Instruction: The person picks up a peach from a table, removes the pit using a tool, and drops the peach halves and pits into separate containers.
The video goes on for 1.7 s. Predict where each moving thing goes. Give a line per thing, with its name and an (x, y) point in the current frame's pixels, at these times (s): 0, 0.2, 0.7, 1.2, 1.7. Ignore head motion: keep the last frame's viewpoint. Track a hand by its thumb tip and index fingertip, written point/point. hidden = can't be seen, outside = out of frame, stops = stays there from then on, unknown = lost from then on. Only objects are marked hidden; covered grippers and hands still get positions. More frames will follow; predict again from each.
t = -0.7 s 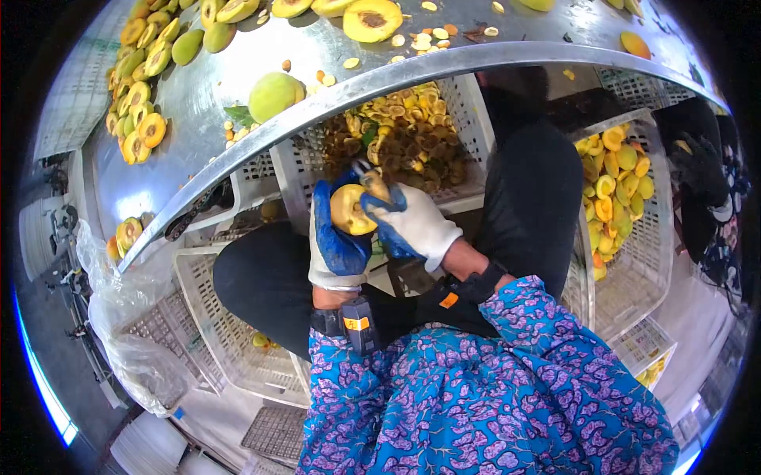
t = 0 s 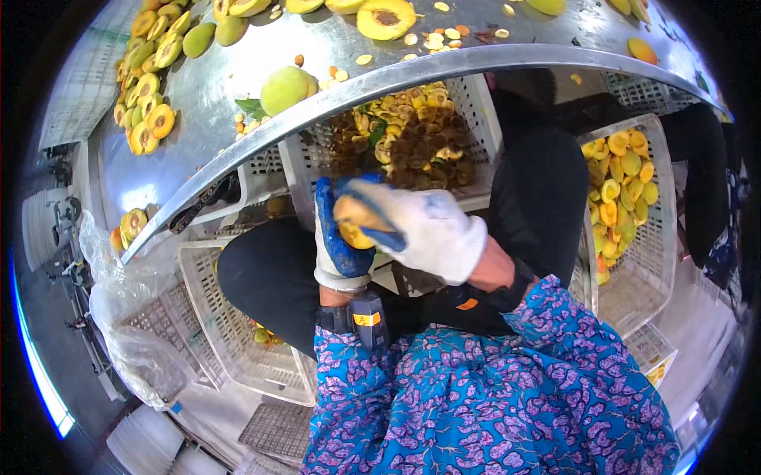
yellow peach half: (354, 222) (364, 225) (341, 207) (353, 207) (362, 210)
wooden-handled pitting tool: (360, 213) (354, 212) (415, 170) (375, 216) (377, 222)
left hand: (318, 199)/(352, 179) (328, 200)/(360, 185) (301, 190)/(333, 174) (312, 187)/(348, 171) (349, 191)/(361, 181)
right hand: (375, 228)/(366, 193) (371, 225)/(372, 204) (408, 201)/(424, 187) (383, 241)/(397, 224) (386, 244)/(396, 230)

